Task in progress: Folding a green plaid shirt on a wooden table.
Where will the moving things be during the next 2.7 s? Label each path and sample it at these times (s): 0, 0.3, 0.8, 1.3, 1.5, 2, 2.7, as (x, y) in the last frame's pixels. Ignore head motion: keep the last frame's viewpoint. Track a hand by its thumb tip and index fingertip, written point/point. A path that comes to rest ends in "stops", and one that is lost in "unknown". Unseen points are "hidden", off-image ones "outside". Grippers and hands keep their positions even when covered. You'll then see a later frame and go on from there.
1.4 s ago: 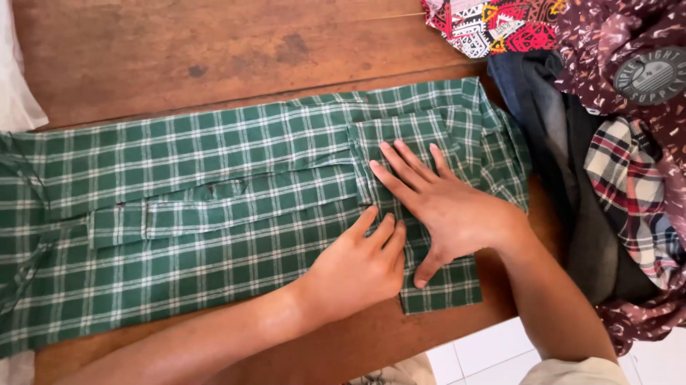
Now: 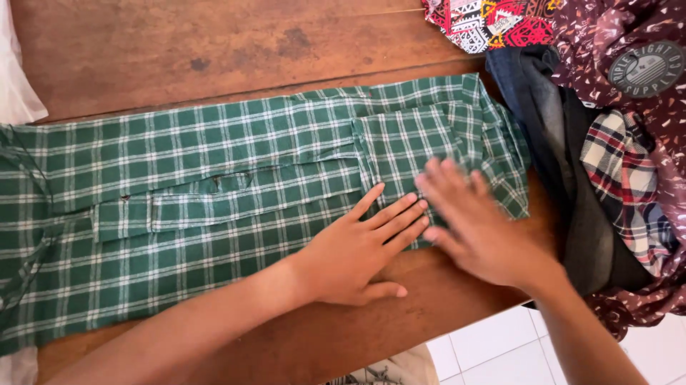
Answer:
green plaid shirt: (257, 203) (255, 209) (257, 206) (263, 200) (264, 202) (260, 201) (274, 197)
left hand: (411, 294)/(430, 221) (408, 308)/(434, 237) (407, 311)/(435, 236) (406, 316)/(436, 238) (406, 316)/(435, 238) (400, 237)/(412, 164) (153, 154)/(90, 109)
right hand: (432, 227)/(424, 179) (399, 188)/(389, 140) (348, 118)/(348, 75) (325, 62)/(335, 24) (319, 79)/(319, 48) (367, 133)/(365, 85) (372, 131)/(372, 81)

